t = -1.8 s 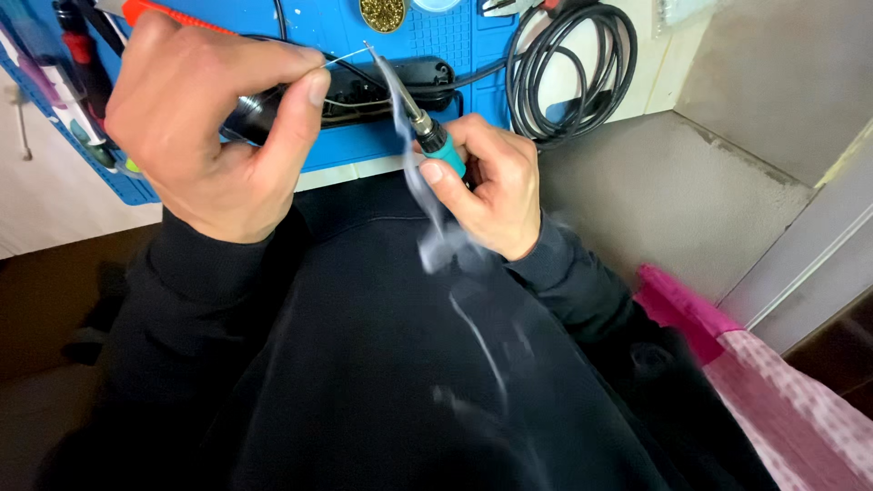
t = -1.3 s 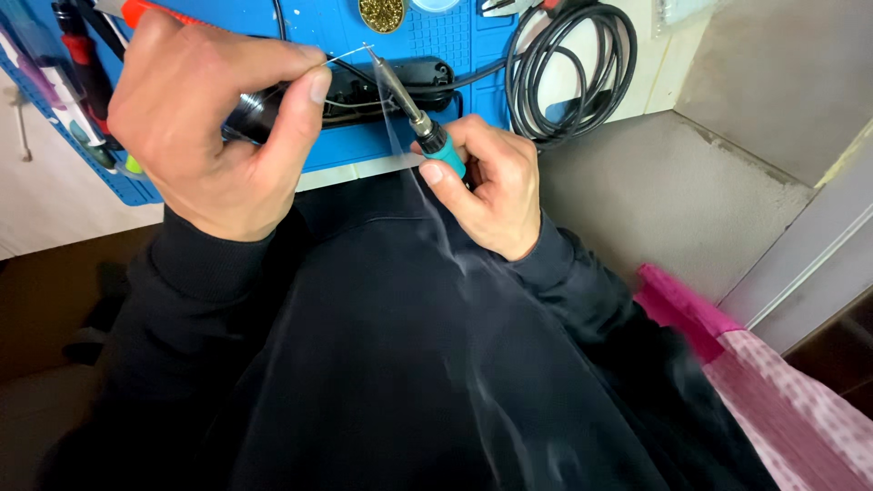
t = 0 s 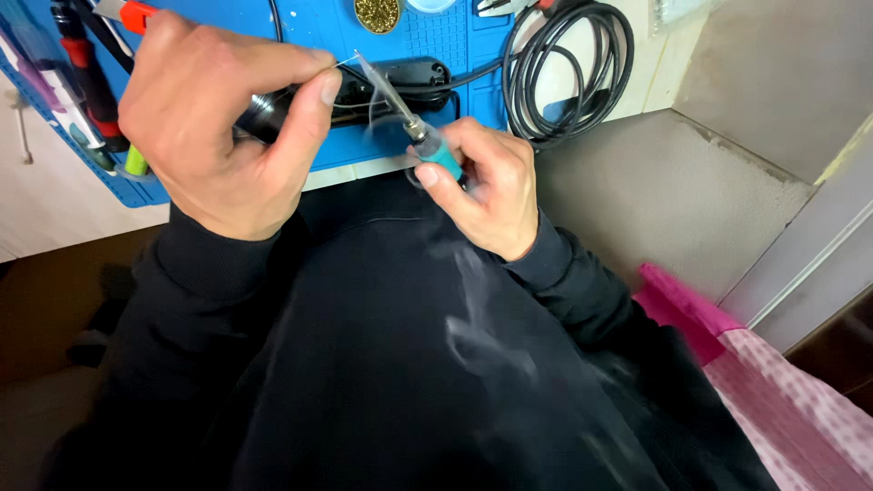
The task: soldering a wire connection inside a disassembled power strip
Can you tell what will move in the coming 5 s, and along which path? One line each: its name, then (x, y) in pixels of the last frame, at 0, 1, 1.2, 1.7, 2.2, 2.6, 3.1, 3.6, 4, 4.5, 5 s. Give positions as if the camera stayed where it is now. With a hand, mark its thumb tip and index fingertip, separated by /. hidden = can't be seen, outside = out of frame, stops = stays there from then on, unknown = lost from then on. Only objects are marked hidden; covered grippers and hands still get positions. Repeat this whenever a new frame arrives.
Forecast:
soldering iron with teal grip: (432, 149) (433, 150) (430, 150) (440, 100) (463, 99) (466, 161) (461, 177) (462, 169) (461, 131) (483, 123) (467, 138)
blue spool of solder wire: (266, 116) (276, 117) (275, 119) (328, 161) (287, 127) outside outside outside stops
brass wool tip cleaner tin: (377, 12) (377, 12) (377, 12) (377, 12) (377, 12) (377, 12) (377, 12) (377, 12) (377, 12) (379, 35) (382, 57)
left hand: (313, 54)/(321, 80) (330, 59)/(333, 84) (335, 63)/(331, 83) (392, 121)/(381, 133) (305, 83)/(301, 86) outside (339, 17)/outside (451, 176)/(451, 145) (438, 130)/(455, 111) unknown
right hand: (424, 168)/(422, 158) (422, 169)/(425, 163) (423, 169)/(444, 172) (411, 136)/(413, 127) (461, 123)/(418, 108) (490, 165)/(434, 159) (443, 195)/(462, 173) (440, 200)/(481, 178) (455, 186)/(466, 162) (504, 170)/(521, 139) (495, 172)/(506, 149)

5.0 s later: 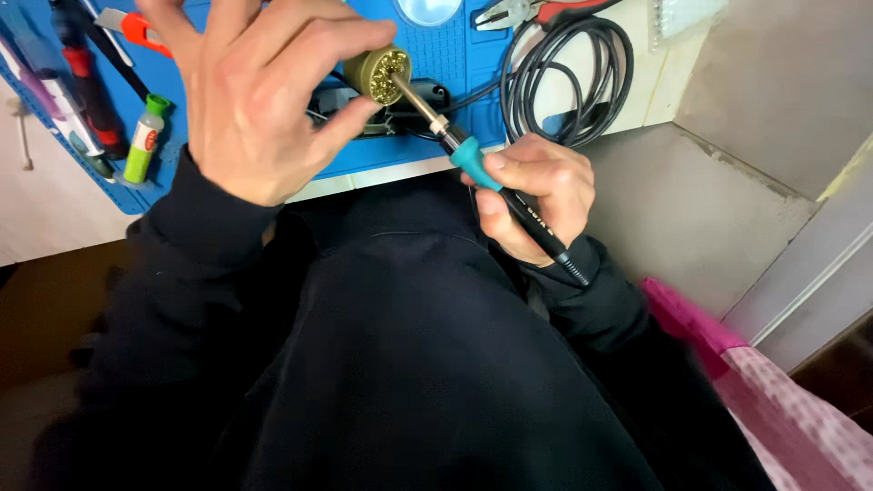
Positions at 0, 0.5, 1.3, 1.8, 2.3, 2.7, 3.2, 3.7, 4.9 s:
soldering iron with teal grip: (464, 153) (472, 146) (454, 171) (472, 167) (511, 180) (534, 192) (491, 185) (505, 191) (474, 174)
brass wool tip cleaner tin: (379, 74) (364, 100) (363, 111) (374, 115) (328, 84) (357, 138) (367, 128) (347, 119) (363, 143)
left hand: (364, 53)/(363, 33) (358, 123)/(354, 62) (343, 103)/(390, 88) (362, 132)/(367, 91) (291, 96)/(332, 37) (310, 151)/(375, 84) (357, 152)/(381, 85) (292, 73)/(373, 129) (347, 136)/(371, 124)
right hand: (492, 187)/(503, 165) (504, 173)/(504, 149) (484, 204)/(491, 174) (498, 200)/(508, 168) (556, 208)/(555, 177) (586, 222)/(579, 184) (524, 221)/(534, 196) (532, 225)/(547, 196) (502, 206)/(506, 178)

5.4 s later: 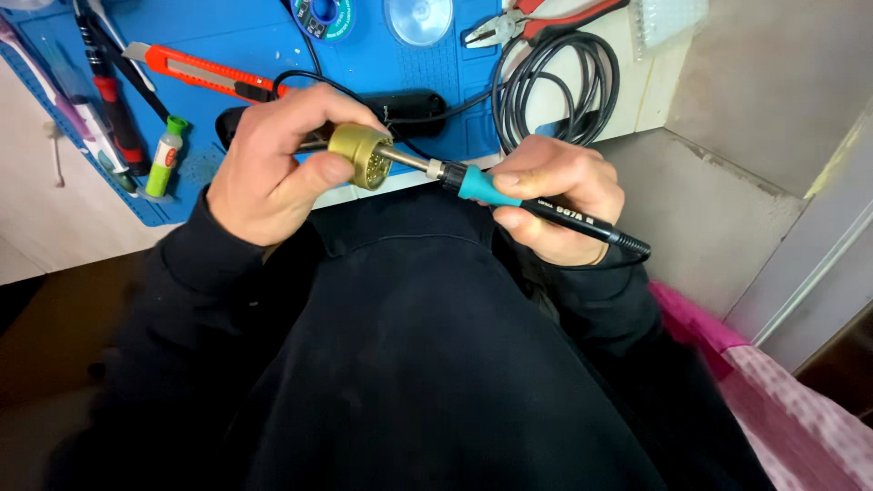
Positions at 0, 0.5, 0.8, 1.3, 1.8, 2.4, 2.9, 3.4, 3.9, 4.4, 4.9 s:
soldering iron with teal grip: (471, 181) (469, 189) (458, 197) (500, 182) (552, 206) (506, 249) (431, 236) (345, 256) (339, 271) (352, 265) (360, 270)
brass wool tip cleaner tin: (360, 155) (353, 147) (352, 149) (378, 135) (345, 52) (378, 47) (367, 46) stops
blue square sponge: (199, 166) (199, 166) (199, 166) (199, 166) (199, 166) (199, 166) (199, 166) (228, 176) (213, 186) (248, 203) (214, 177)
left hand: (357, 171)/(380, 134) (345, 161)/(360, 108) (351, 156)/(373, 120) (377, 162)/(369, 120) (333, 78)/(340, 16) (390, 63)/(357, 49) (186, 146)/(184, 139) (236, 181)/(211, 157) (233, 193)/(184, 158) (223, 206)/(240, 172) (192, 192)/(156, 135)
right hand: (503, 215)/(508, 184) (498, 213)/(504, 185) (488, 224)/(493, 197) (541, 206)/(542, 180) (602, 233)/(594, 203) (503, 255)/(508, 279) (445, 297)/(431, 259) (370, 289)/(343, 282) (359, 312)/(332, 296) (371, 295)/(350, 289) (375, 286)/(361, 293)

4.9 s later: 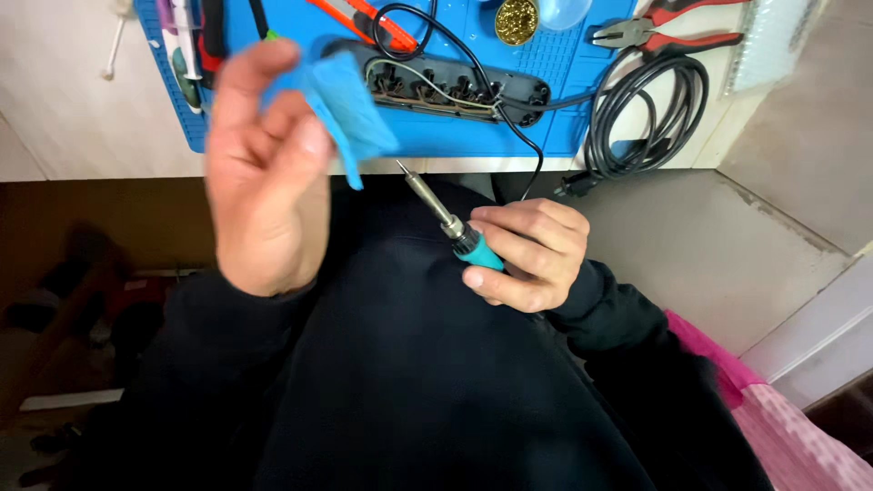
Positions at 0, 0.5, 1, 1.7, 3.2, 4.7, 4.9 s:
soldering iron with teal grip: (473, 248) (478, 250) (504, 250) (513, 265) (538, 209) (583, 265) (592, 216)
blue square sponge: (349, 116) (421, 161) (373, 94) (486, 171) (449, 56) (418, 89) (435, 85)
left hand: (323, 126)/(291, 54) (393, 173)/(370, 88) (341, 108)/(331, 57) (423, 192)/(408, 123) (348, 91)/(351, 89) (320, 137)/(308, 140) (320, 150)/(313, 151)
right hand: (480, 268)/(478, 272) (477, 249)/(469, 273) (518, 286)/(517, 274) (507, 260)/(503, 289) (539, 263)/(542, 244) (578, 266)/(593, 286) (571, 254)/(609, 245)

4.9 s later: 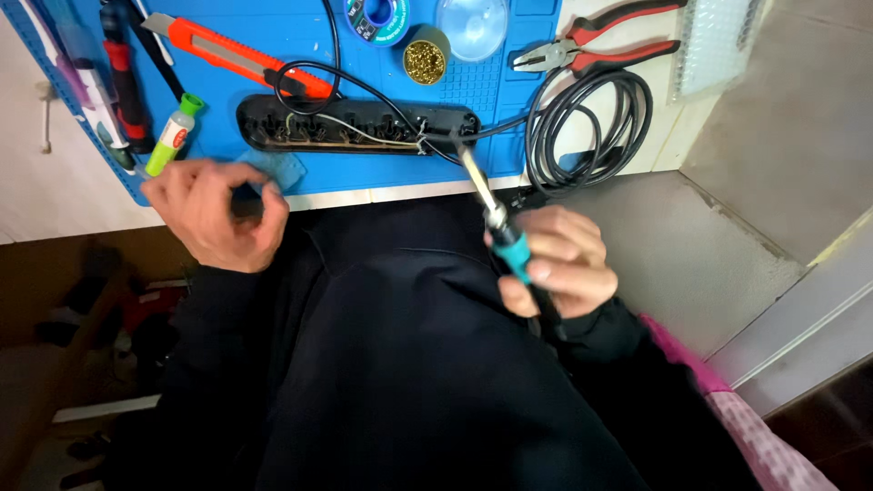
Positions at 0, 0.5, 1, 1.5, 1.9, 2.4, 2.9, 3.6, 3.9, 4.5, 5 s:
soldering iron with teal grip: (510, 245) (543, 189) (552, 165) (533, 215) (539, 235) (543, 231) (542, 227) (549, 222) (548, 222) (549, 223) (551, 204)
blue spool of solder wire: (377, 15) (377, 15) (398, 19) (382, 131) (405, 143) (408, 136) (407, 128) (407, 124) (410, 121) (409, 121) (390, 111)
left hand: (261, 184)/(254, 186) (294, 119)/(282, 112) (371, 24)/outside (433, 99)/(447, 98) (466, 101)/(464, 112) (463, 89)/(464, 101) (463, 84)/(463, 98) (458, 71)/(461, 88) (463, 69)/(467, 88) (456, 63)/(461, 85) (433, 74)/(439, 90)
right hand: (494, 284)/(524, 277) (532, 246)/(551, 225) (539, 226)/(541, 201) (533, 270)/(523, 238) (541, 283)/(536, 263) (546, 279)/(539, 260) (547, 284)/(539, 259) (549, 276)/(544, 252) (548, 273)/(543, 249) (555, 275)/(549, 252) (553, 276)/(545, 241)

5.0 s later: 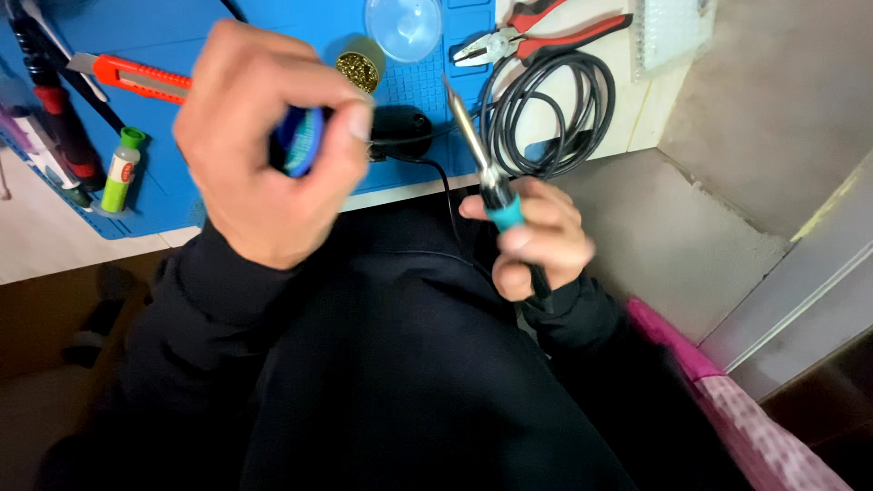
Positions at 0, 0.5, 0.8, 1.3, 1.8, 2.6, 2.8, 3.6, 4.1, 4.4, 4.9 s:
soldering iron with teal grip: (502, 207) (484, 157) (478, 165) (476, 192) (484, 198) stops
blue spool of solder wire: (299, 140) (274, 177) (227, 182) (290, 193) (306, 181) (311, 178) (314, 178) (325, 179) (327, 174) stops
left hand: (350, 93)/(355, 109) (319, 143)/(319, 153) (281, 136)/(280, 144) (349, 141)/(347, 151) (363, 128)/(361, 144) (370, 123)/(368, 138) (374, 125)/(373, 137) (380, 119)/(379, 137) (383, 114)/(378, 137) stops
right hand: (509, 281)/(500, 246) (517, 219)/(508, 201) (492, 203)/(499, 168) (482, 217)/(502, 191) (487, 221)/(512, 199) stops

